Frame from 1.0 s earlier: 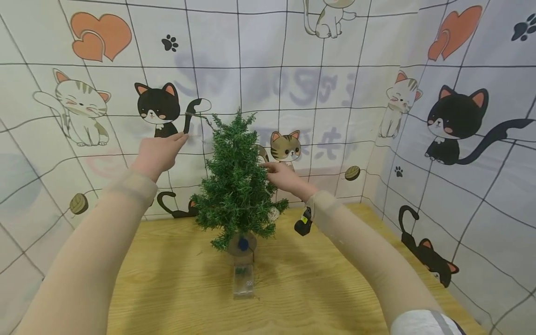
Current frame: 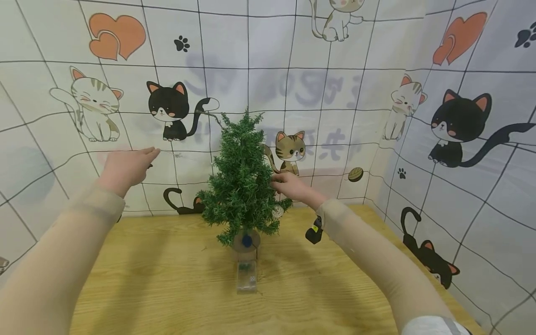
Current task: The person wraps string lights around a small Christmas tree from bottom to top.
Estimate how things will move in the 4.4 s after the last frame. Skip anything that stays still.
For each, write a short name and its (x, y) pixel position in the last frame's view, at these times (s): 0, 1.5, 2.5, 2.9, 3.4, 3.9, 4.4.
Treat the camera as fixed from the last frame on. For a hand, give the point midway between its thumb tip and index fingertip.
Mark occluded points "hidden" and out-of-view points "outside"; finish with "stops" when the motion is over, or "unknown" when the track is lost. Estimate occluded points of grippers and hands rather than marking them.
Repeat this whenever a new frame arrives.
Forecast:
string lights with white woven balls: (255, 186) (227, 180) (211, 195) (199, 206) (209, 194) (244, 163) (257, 152)
left hand: (152, 157) (190, 179) (179, 183) (184, 189) (206, 162) (235, 132) (236, 113)
right hand: (273, 181) (210, 166) (231, 187) (220, 203) (211, 191) (249, 155) (266, 144)

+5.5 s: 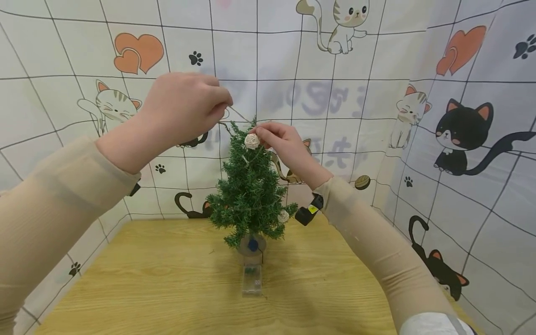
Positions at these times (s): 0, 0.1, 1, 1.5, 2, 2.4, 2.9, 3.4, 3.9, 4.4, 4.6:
string lights with white woven balls: (252, 142) (252, 144) (275, 157) (276, 153) (273, 147) (274, 147) (272, 151) (272, 150) (273, 141) (266, 133) (264, 133)
left hand: (226, 105) (226, 107) (252, 107) (255, 98) (254, 105) (248, 107) (237, 109) (225, 115) (223, 125) (216, 131) (215, 133)
right hand: (257, 132) (257, 134) (281, 147) (282, 141) (276, 139) (274, 143) (271, 148) (275, 141) (280, 128) (271, 128) (267, 129)

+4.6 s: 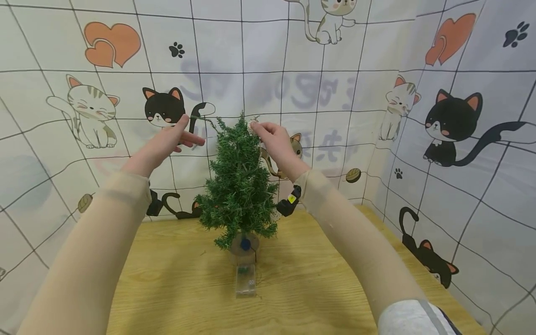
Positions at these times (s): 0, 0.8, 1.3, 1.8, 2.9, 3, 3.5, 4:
string lights with white woven balls: (252, 129) (248, 135) (244, 159) (248, 159) (250, 162) (251, 162) (243, 165) (243, 167)
left hand: (200, 130) (186, 134) (234, 164) (252, 161) (254, 166) (255, 166) (247, 172) (250, 176)
right hand: (255, 125) (260, 135) (258, 155) (250, 163) (250, 165) (251, 166) (246, 172) (247, 164)

